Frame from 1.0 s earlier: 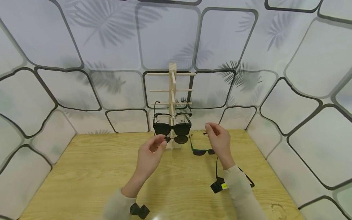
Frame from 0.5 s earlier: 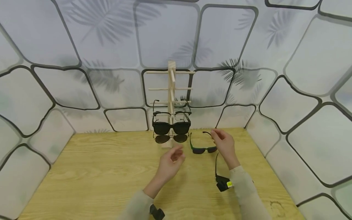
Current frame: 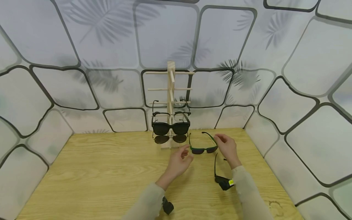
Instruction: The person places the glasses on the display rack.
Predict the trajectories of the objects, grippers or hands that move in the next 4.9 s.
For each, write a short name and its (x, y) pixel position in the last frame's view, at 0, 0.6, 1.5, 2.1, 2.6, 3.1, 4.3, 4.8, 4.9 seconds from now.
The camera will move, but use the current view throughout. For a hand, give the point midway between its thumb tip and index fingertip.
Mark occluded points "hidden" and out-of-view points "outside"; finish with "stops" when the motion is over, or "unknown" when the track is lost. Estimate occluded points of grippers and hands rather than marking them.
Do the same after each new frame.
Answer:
green-framed sunglasses with blue lenses: (205, 149) (205, 149) (205, 148) (208, 148) (213, 142) (219, 136) (215, 121) (204, 117) (202, 117)
left hand: (192, 150) (195, 148) (196, 148) (197, 146) (201, 140) (206, 133) (196, 113) (184, 109) (182, 108)
right hand: (215, 135) (215, 138) (215, 141) (219, 141) (227, 135) (234, 129) (232, 112) (222, 108) (220, 107)

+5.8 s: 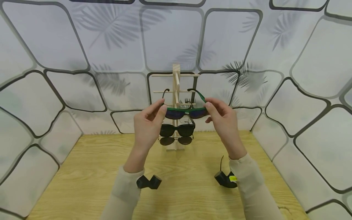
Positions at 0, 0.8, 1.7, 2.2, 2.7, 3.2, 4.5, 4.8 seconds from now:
green-framed sunglasses with blue lenses: (186, 111) (179, 106) (178, 103) stops
left hand: (165, 104) (159, 99) (159, 95) (159, 95) (160, 95) (160, 94) (156, 95) (155, 105)
right hand: (205, 101) (198, 98) (195, 96) (194, 96) (194, 96) (193, 95) (196, 95) (203, 101)

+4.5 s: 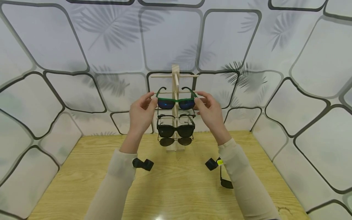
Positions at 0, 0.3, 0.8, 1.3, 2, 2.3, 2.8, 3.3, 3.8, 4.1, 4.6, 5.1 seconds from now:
black thin-armed sunglasses: (231, 184) (231, 184) (231, 184) (231, 184) (231, 184) (231, 184) (231, 184) (231, 184) (237, 181) (240, 182) (241, 177) (240, 171)
left hand: (156, 96) (154, 106) (171, 129) (197, 149) (215, 167) (217, 170) (221, 177) (224, 178) (225, 178) (224, 177) (224, 173) (225, 167)
right hand: (196, 95) (203, 101) (218, 118) (230, 140) (252, 160) (257, 166) (255, 172) (251, 176) (248, 178) (249, 177) (249, 171) (251, 164)

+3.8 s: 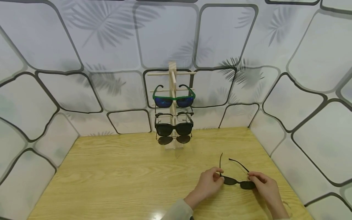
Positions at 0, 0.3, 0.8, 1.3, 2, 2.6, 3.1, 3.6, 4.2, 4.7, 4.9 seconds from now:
black thin-armed sunglasses: (239, 182) (240, 182) (240, 178) (241, 174) (237, 162) (233, 152) (227, 140) (222, 125) (207, 107) (189, 94) (185, 91)
left hand: (224, 175) (223, 174) (223, 170) (224, 165) (217, 151) (210, 138) (202, 125) (193, 112) (177, 96) (161, 84) (158, 81)
right hand: (247, 174) (247, 173) (248, 168) (250, 161) (250, 151) (248, 140) (244, 128) (238, 112) (225, 94) (209, 83) (205, 80)

